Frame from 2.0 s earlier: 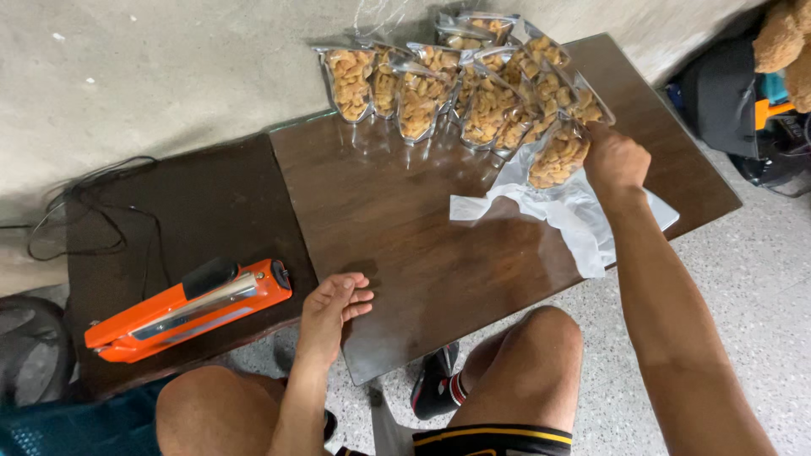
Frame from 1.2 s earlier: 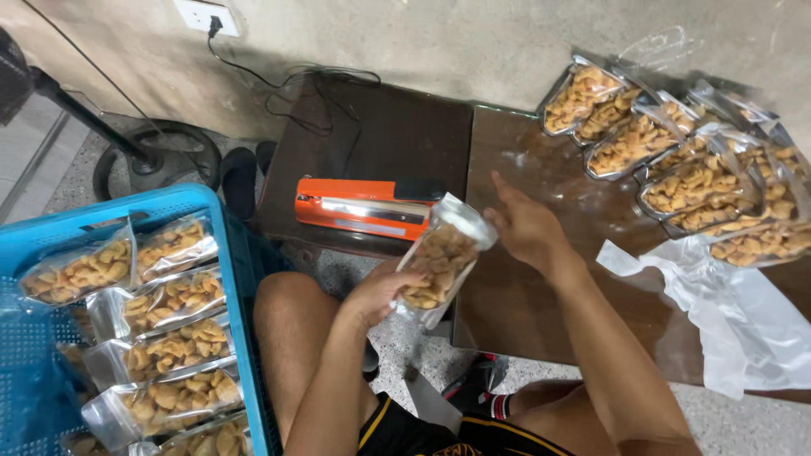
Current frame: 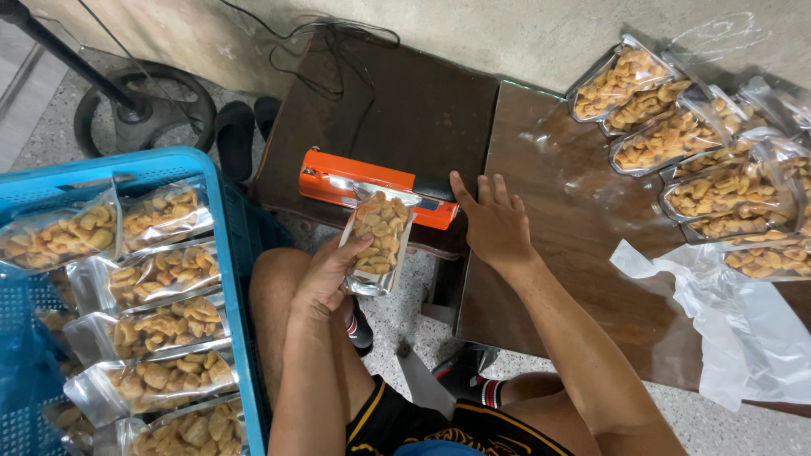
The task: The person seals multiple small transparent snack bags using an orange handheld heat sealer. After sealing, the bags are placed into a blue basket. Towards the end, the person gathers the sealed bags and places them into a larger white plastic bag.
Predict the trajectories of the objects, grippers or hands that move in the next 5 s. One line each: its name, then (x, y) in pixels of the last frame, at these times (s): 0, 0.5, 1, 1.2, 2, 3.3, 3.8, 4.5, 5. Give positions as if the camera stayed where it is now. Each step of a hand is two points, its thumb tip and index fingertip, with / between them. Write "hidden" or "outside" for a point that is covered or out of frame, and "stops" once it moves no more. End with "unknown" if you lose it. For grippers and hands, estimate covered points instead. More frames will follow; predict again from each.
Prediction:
clear snack bag: (378, 237) (377, 234) (380, 247) (382, 266) (117, 286) hidden hidden (73, 297) (73, 297)
clear snack bag: (665, 139) (665, 139) (665, 139) (665, 139) hidden hidden (649, 159) (410, 251) (386, 240)
left hand: (369, 237)/(375, 222) (368, 235)/(376, 223) (372, 243)/(380, 226) (373, 277)/(372, 254) outside/(41, 301) (409, 223)/(401, 225) (523, 207)/(516, 186) (403, 255)/(399, 242) (381, 240)/(378, 231)
right hand: (483, 217)/(456, 172) (477, 216)/(452, 172) (474, 213)/(453, 164) (487, 210)/(476, 151) (235, 264)/(225, 242) (670, 105)/(716, 72) (668, 157)/(668, 147) (493, 214)/(474, 167) (486, 218)/(459, 172)

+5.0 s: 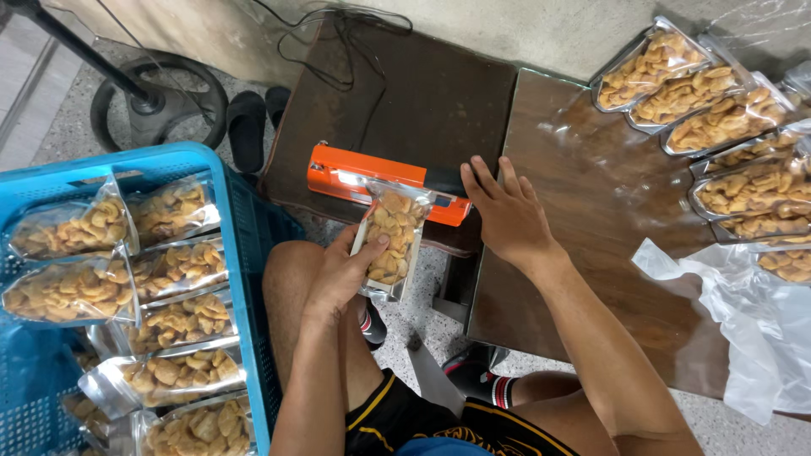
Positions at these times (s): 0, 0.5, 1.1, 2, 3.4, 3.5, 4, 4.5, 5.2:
orange heat sealer: (388, 185) (387, 185) (389, 181) (390, 203) (392, 193) (393, 192) (393, 189) (394, 186) (407, 183)
clear snack bag: (390, 238) (391, 238) (395, 235) (394, 354) (391, 244) (394, 243) (398, 240) (401, 239) (311, 318)
left hand: (385, 238)/(383, 228) (380, 238)/(380, 229) (381, 234)/(377, 228) (376, 364)/(376, 313) (382, 234)/(382, 228) (383, 231)/(382, 226) (384, 230)/(382, 225) (383, 228)/(380, 222) (300, 327)/(298, 301)
right hand: (496, 215)/(468, 166) (490, 220)/(460, 170) (486, 219)/(461, 168) (427, 245)/(411, 234) (484, 211)/(472, 172) (484, 212)/(471, 174) (488, 217)/(470, 179) (486, 214)/(471, 178) (379, 241)/(374, 240)

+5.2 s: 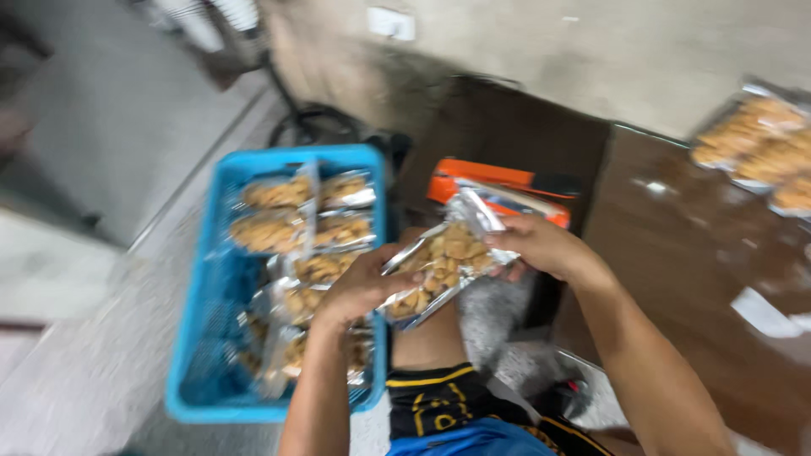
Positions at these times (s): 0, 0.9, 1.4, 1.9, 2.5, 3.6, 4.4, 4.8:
orange heat sealer: (501, 194) (501, 194) (501, 194) (501, 194) (501, 194) (517, 203) (508, 204) (509, 209)
clear snack bag: (440, 266) (280, 260) hidden hidden (281, 259) stops
clear snack bag: outside outside outside outside (778, 276) (506, 236) stops
left hand: (425, 277)/(420, 265) (288, 267)/(264, 263) (514, 244)/(515, 237) (736, 293)/(713, 285) (611, 287)/(603, 260) (500, 223)/(505, 231) (499, 226)/(502, 234) (508, 229)/(507, 238)
right hand: (489, 238)/(481, 241) (325, 269)/(319, 270) (514, 264)/(509, 229) outside outside (606, 235)/(597, 190) (597, 253)/(586, 204) (601, 259)/(590, 205)

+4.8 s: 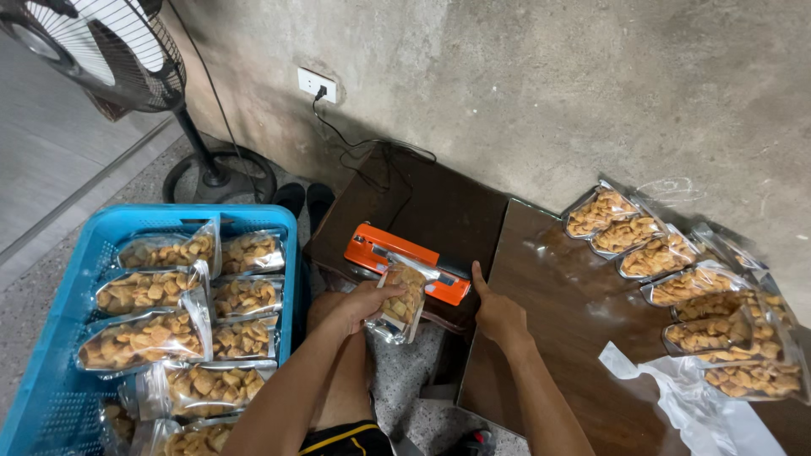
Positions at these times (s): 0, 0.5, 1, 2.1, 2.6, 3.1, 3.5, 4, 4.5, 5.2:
clear snack bag: (400, 299) (401, 301) (420, 319) (155, 372) (113, 415) stops
clear snack bag: (707, 334) (707, 334) (707, 334) (707, 334) (707, 334) (707, 334) (700, 333) (502, 348) (407, 305) (396, 299)
left hand: (404, 285)/(405, 292) (405, 293)/(403, 297) (420, 316)/(421, 312) (145, 387)/(148, 339) (277, 315)/(273, 317) (509, 344)/(508, 335) (535, 350)/(532, 343) (490, 369)/(485, 339) (397, 298)/(401, 307) (384, 289)/(389, 297)
right hand: (489, 309)/(477, 260) (488, 300)/(487, 249) (472, 294)/(467, 269) (213, 390)/(199, 379) (280, 350)/(278, 296) (628, 315)/(656, 297) (734, 336)/(732, 342) (559, 328)/(549, 318) (487, 294)/(473, 255) (482, 305)/(466, 266)

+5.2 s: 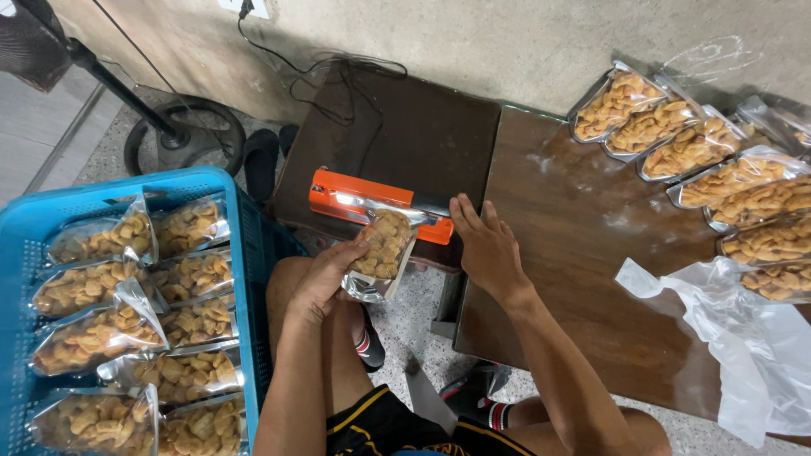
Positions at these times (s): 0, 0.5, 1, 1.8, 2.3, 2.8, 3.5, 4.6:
clear snack bag: (380, 250) (383, 250) (391, 269) (208, 379) outside hidden hidden hidden
clear snack bag: (613, 105) (613, 105) (613, 105) (613, 105) (613, 105) (613, 105) (620, 111) (486, 297)
left hand: (363, 242)/(373, 248) (366, 243)/(373, 249) (373, 254)/(382, 260) (202, 413)/(196, 350) (140, 417)/(150, 403) unknown
right hand: (478, 240)/(454, 200) (478, 243)/(452, 200) (480, 242)/(458, 193) (309, 347)/(298, 343) outside (341, 359)/(324, 335) (647, 106)/(666, 92) (536, 245)/(529, 239)

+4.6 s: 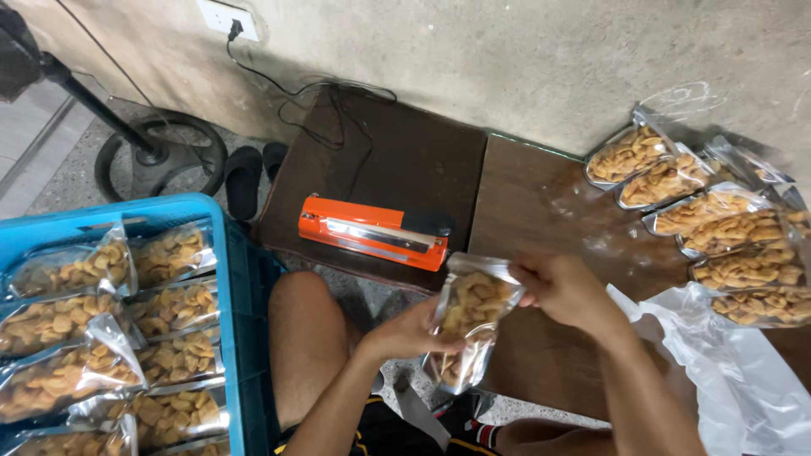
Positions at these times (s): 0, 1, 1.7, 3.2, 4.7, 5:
clear snack bag: (469, 319) (373, 278) (372, 279) (140, 252) (144, 238) (144, 238)
clear snack bag: (697, 212) (697, 212) (697, 212) (697, 212) (661, 239) (518, 305)
left hand: (464, 344)/(461, 290) (360, 267)/(375, 269) (361, 261)/(374, 269) (172, 245)/(144, 250) (552, 281)/(539, 237) (503, 335)/(497, 284)
right hand: (518, 269)/(511, 263) (469, 264)/(445, 225) (462, 264)/(444, 226) (219, 287)/(203, 250) (698, 241)/(701, 237) (553, 268)/(549, 246)

